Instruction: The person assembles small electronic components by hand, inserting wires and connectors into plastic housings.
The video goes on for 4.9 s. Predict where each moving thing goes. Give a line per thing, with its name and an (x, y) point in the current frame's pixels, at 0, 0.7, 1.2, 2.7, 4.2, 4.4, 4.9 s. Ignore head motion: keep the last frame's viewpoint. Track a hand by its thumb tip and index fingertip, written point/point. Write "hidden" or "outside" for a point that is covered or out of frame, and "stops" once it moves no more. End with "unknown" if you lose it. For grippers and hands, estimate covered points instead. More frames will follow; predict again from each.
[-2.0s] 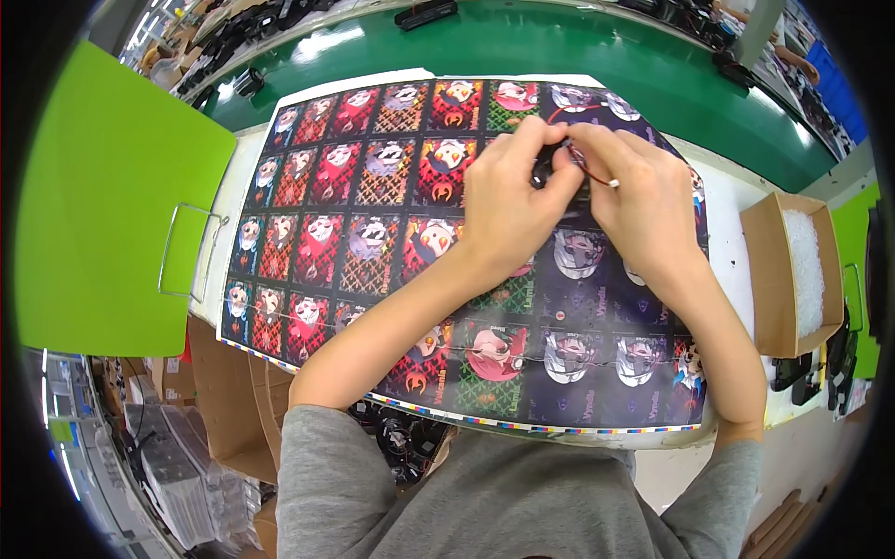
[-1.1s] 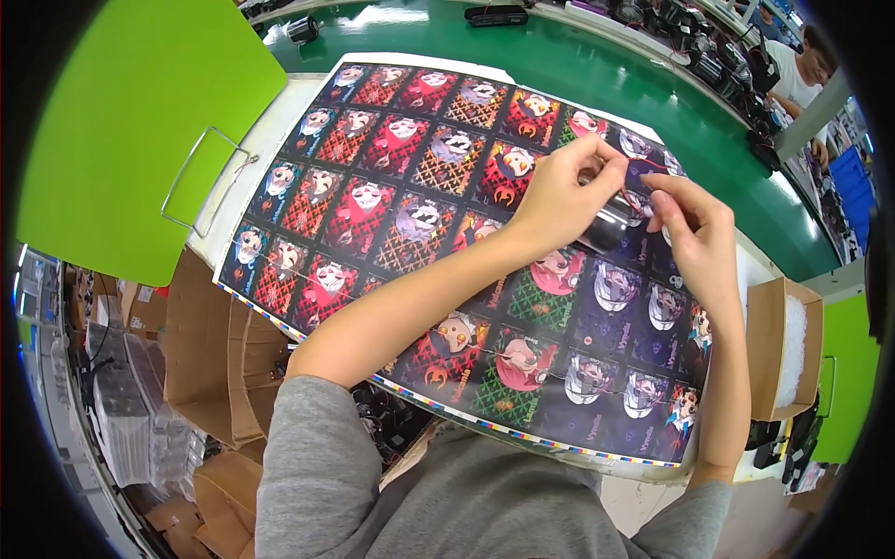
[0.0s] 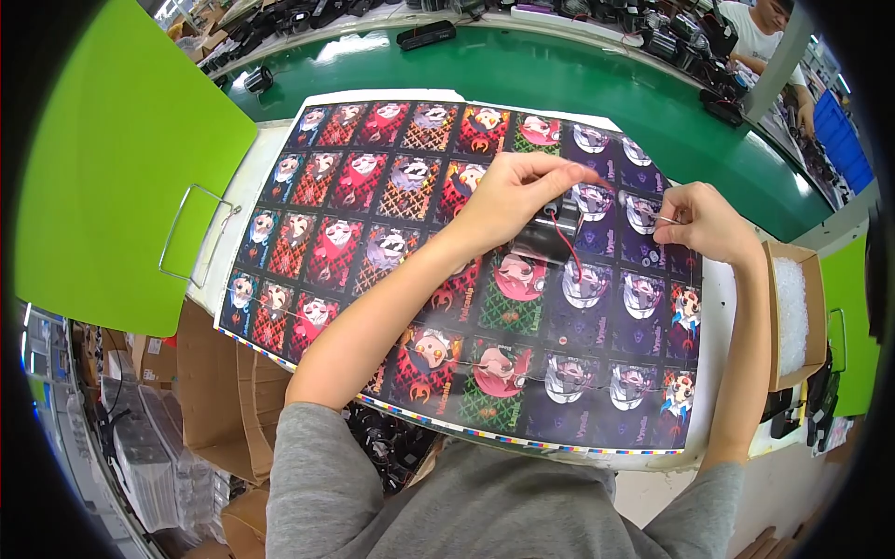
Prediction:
black cylindrical housing with red wires: (548, 231) (552, 232) (553, 237) (599, 246) (580, 231) stops
thin metal pick: (667, 219) (642, 195) (646, 198) (680, 144) hidden hidden hidden
left hand: (577, 167)/(590, 168) (579, 168)/(586, 165) (586, 177)/(594, 177) (580, 215)/(606, 195) (578, 204)/(586, 174) stops
right hand: (662, 243)/(670, 234) (624, 196)/(628, 179) (624, 189)/(626, 169) (651, 139)/(645, 154) (612, 207)/(595, 188) (614, 203)/(603, 181) (608, 204)/(597, 188)

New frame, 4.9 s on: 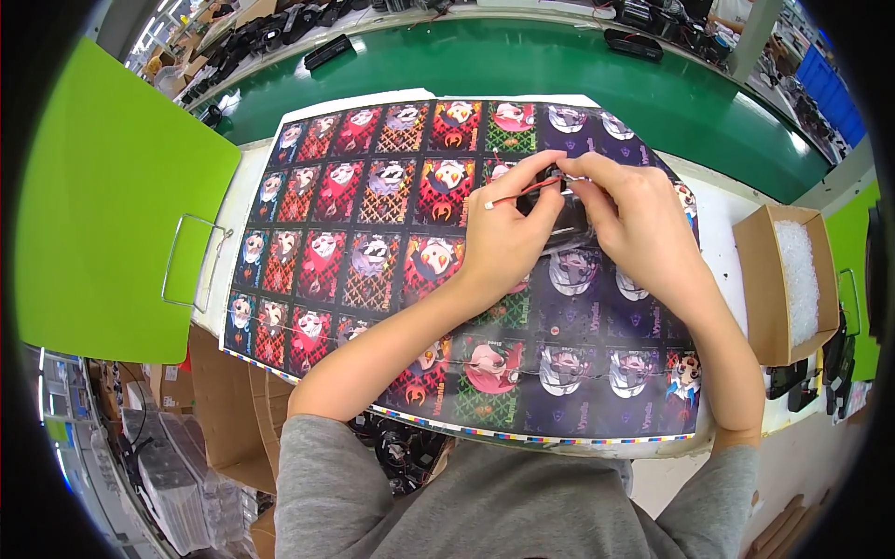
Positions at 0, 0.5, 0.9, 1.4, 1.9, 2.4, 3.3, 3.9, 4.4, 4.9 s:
black cylindrical housing with red wires: (562, 218) (566, 221) (565, 218) (568, 212) (566, 210) (571, 211) (567, 218) (517, 149) (406, 43) (406, 43)
left hand: (552, 188)/(556, 157) (552, 187)/(554, 157) (556, 190)/(557, 156) (553, 186)/(558, 146) (548, 179)/(551, 147) (545, 170)/(551, 160) (545, 159)/(554, 162) (482, 101)/(499, 104) (414, 186)/(425, 166) (352, 382)/(340, 379)
right hand: (585, 184)/(573, 169) (583, 187)/(570, 165) (583, 190)/(578, 166) (579, 178)/(576, 161) (582, 187)/(572, 160) (579, 179)/(574, 160) (570, 177)/(574, 167) (639, 136)/(635, 127) (623, 177)/(623, 162) (637, 243)/(642, 225)

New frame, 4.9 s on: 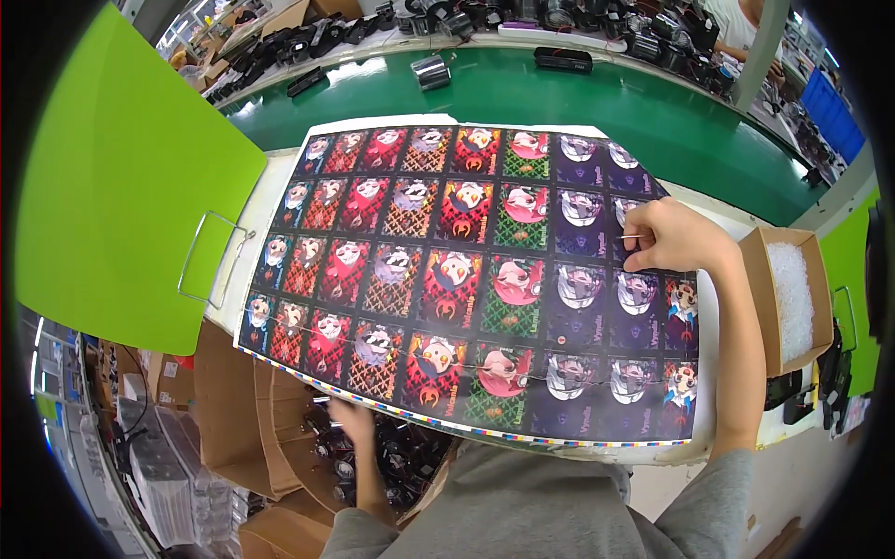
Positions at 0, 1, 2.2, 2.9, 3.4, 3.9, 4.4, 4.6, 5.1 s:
black cylindrical housing with red wires: hidden hidden (567, 220) (561, 227) (599, 225) (599, 226) (602, 230) (595, 221) (629, 245)
thin metal pick: (629, 236) (637, 248) (639, 223) (619, 204) (647, 165) (645, 174) (644, 176) (649, 172) (661, 163)
left hand: (355, 393)/(343, 390) (420, 383)/(408, 370) (581, 268)/(534, 196) (490, 228)/(491, 220) (611, 186)/(611, 184) (610, 177)/(607, 158) (615, 185)/(594, 117) (615, 164)/(625, 161) (625, 245)/(617, 222)
right hand: (637, 264)/(642, 248) (643, 263)/(652, 249) (645, 250)/(648, 238) (607, 233)/(608, 222) (625, 180)/(624, 166) (626, 184)/(622, 169) (627, 179)/(629, 174) (636, 170)/(636, 164) (652, 154)/(654, 154)

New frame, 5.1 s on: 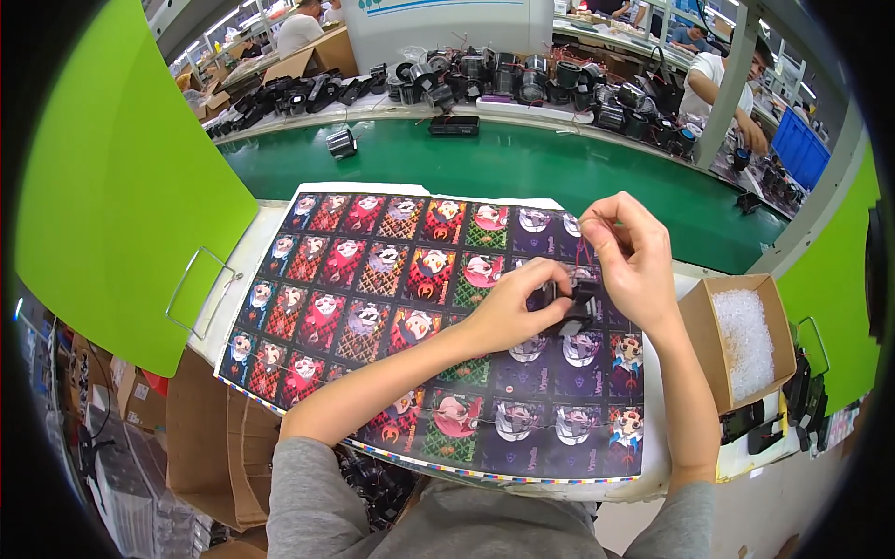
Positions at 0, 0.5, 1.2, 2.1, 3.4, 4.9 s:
black cylindrical housing with red wires: (571, 305) (533, 316) (515, 305) (520, 316) (516, 296) (510, 291)
left hand: (570, 305)/(564, 285) (560, 304)/(566, 279) (524, 280)/(530, 262) (524, 285)/(533, 264) (514, 274)/(516, 255) (510, 266)/(509, 251)
right hand: (590, 226)/(592, 225) (585, 225)/(586, 227) (549, 252)/(548, 231) (535, 286)/(522, 272) (537, 290)/(522, 262) (533, 281)/(523, 252)

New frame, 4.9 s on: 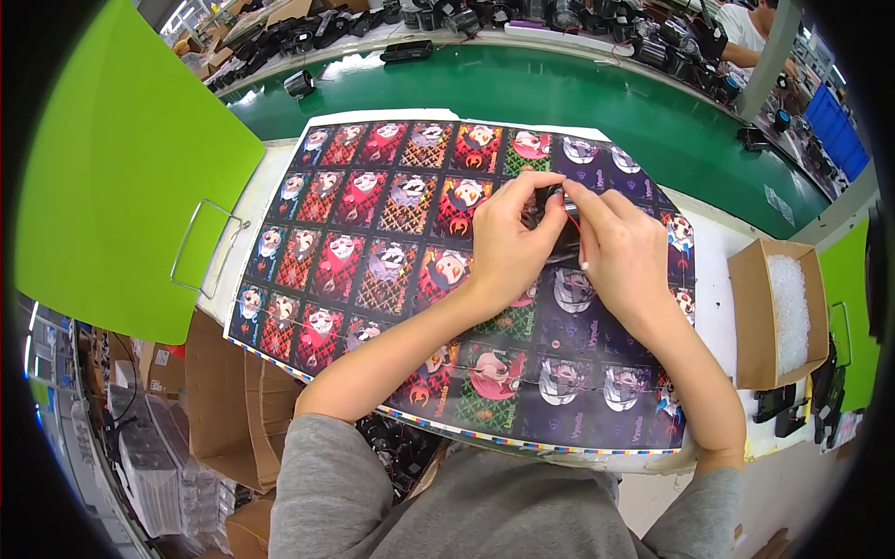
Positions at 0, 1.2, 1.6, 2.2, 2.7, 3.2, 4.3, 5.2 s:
black cylindrical housing with red wires: (558, 229) (568, 250) (550, 242) (537, 249) (536, 235) (531, 230) (545, 232) (545, 236)
thin metal pick: hidden hidden (675, 241) (644, 238) (639, 228) (627, 226) (609, 197) (604, 206)
left hand: (558, 200)/(556, 182) (567, 200)/(579, 198) (549, 189)/(560, 189) (498, 165)/(500, 187) (474, 136)/(484, 144) (481, 134)/(488, 146) (560, 217)/(563, 205) (562, 219)/(560, 210)
right hand: (584, 219)/(575, 185) (592, 207)/(591, 199) (665, 263)/(669, 242) (641, 249)/(649, 240) (631, 241)/(646, 232) (625, 239)/(634, 232) (601, 211)/(598, 193) (601, 213)/(591, 196)

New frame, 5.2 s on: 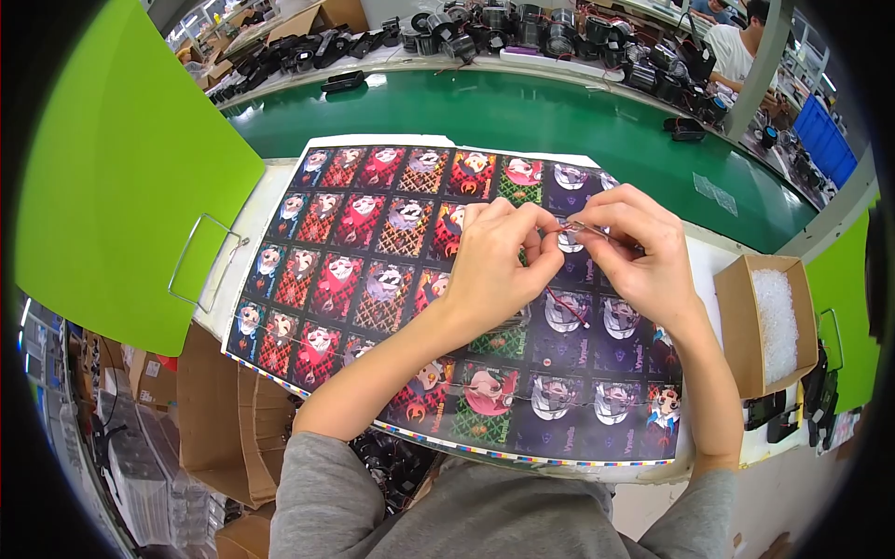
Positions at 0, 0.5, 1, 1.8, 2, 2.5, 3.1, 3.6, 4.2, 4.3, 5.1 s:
black cylindrical housing with red wires: (536, 260) (546, 262) (562, 303) (551, 272) (554, 265) (556, 257) (557, 259) (553, 257) (552, 248) (552, 248) hidden
thin metal pick: (592, 231) (610, 206) (627, 182) hidden hidden hidden hidden hidden hidden hidden hidden
left hand: (552, 244)/(550, 235) (571, 255)/(566, 233) (574, 271)/(584, 263) (554, 249)/(555, 225) (553, 245)/(553, 214) (550, 243)/(552, 207) (552, 237)/(558, 204) (547, 233)/(547, 200) (556, 240)/(552, 206) (560, 243)/(555, 206) (563, 252)/(566, 242)
right hand: (588, 237)/(579, 221) (594, 225)/(594, 214) (619, 196)/(623, 191) (605, 210)/(602, 190) (590, 234)/(566, 217) (581, 243)/(569, 229) (580, 261)/(568, 224) (574, 249)/(560, 215) (595, 240)/(581, 222) (594, 244)/(579, 226) (585, 242)/(566, 228)

